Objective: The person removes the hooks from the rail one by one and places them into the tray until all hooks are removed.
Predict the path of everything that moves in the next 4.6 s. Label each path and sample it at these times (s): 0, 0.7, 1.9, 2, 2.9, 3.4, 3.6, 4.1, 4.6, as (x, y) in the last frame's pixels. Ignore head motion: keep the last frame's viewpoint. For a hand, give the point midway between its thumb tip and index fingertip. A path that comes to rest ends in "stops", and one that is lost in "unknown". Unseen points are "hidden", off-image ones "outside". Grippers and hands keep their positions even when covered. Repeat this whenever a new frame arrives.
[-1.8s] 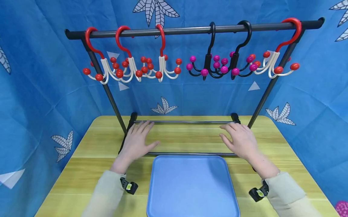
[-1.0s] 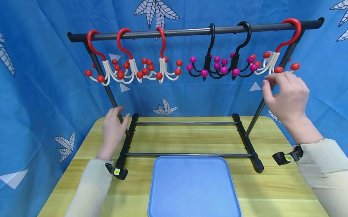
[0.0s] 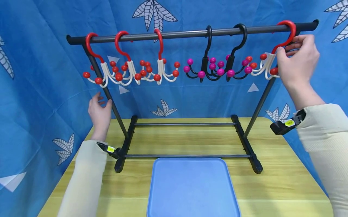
red and white multi-prong hook: (271, 60) (273, 57) (273, 71) (271, 76) (243, 120) (231, 138) (226, 144) (218, 156) (215, 164)
right hand: (287, 40) (284, 34) (290, 48) (288, 54) (252, 109) (239, 131) (233, 138) (224, 152) (221, 160)

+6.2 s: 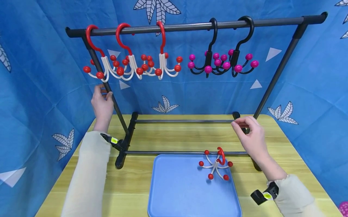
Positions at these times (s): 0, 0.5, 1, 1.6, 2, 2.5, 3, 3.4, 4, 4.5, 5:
black hook with pink balls: (235, 57) (235, 57) (235, 57) (235, 56) (242, 53) (251, 49) (256, 59) (251, 75) (232, 104) (216, 122) (204, 139)
right hand: (233, 123) (245, 79) (252, 46) (242, 38) (245, 33) (257, 26) (264, 36) (256, 56) (234, 88) (218, 111) (205, 128)

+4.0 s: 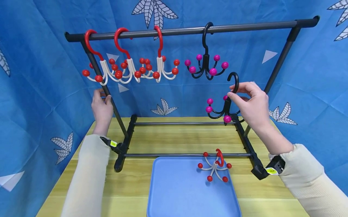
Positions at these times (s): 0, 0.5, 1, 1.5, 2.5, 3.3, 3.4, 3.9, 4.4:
black hook with pink balls: (227, 105) (212, 123) (201, 140) (195, 153) (194, 165) stops
right hand: (230, 90) (214, 112) (202, 130) (195, 144) (194, 161) (193, 165) (193, 163) (200, 146) (208, 105)

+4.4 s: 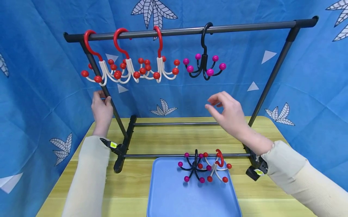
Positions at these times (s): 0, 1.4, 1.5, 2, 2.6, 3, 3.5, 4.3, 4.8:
black hook with pink balls: (204, 61) (204, 61) (204, 61) (204, 56) (195, 82) (186, 106) (177, 130) (169, 158) (168, 166)
right hand: (208, 105) (201, 42) (202, 42) (203, 36) (194, 64) (185, 92) (176, 120) (167, 153) (167, 163)

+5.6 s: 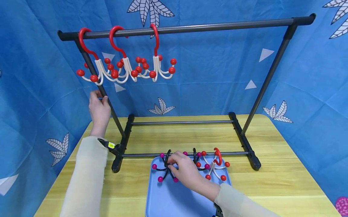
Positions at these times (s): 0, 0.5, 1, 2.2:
left hand: (106, 94) (105, 95) (92, 88) (111, 47)
right hand: (169, 164) (199, 127) (248, 93) (268, 79)

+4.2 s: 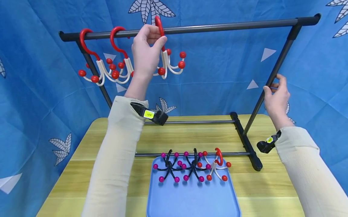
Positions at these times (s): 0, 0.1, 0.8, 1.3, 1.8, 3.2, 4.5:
red and white multi-prong hook: (164, 57) (166, 55) (181, 76) (192, 103) (204, 127) (223, 180) (219, 188)
left hand: (165, 35) (166, 33) (183, 55) (197, 87) (208, 115) (230, 172) (222, 184)

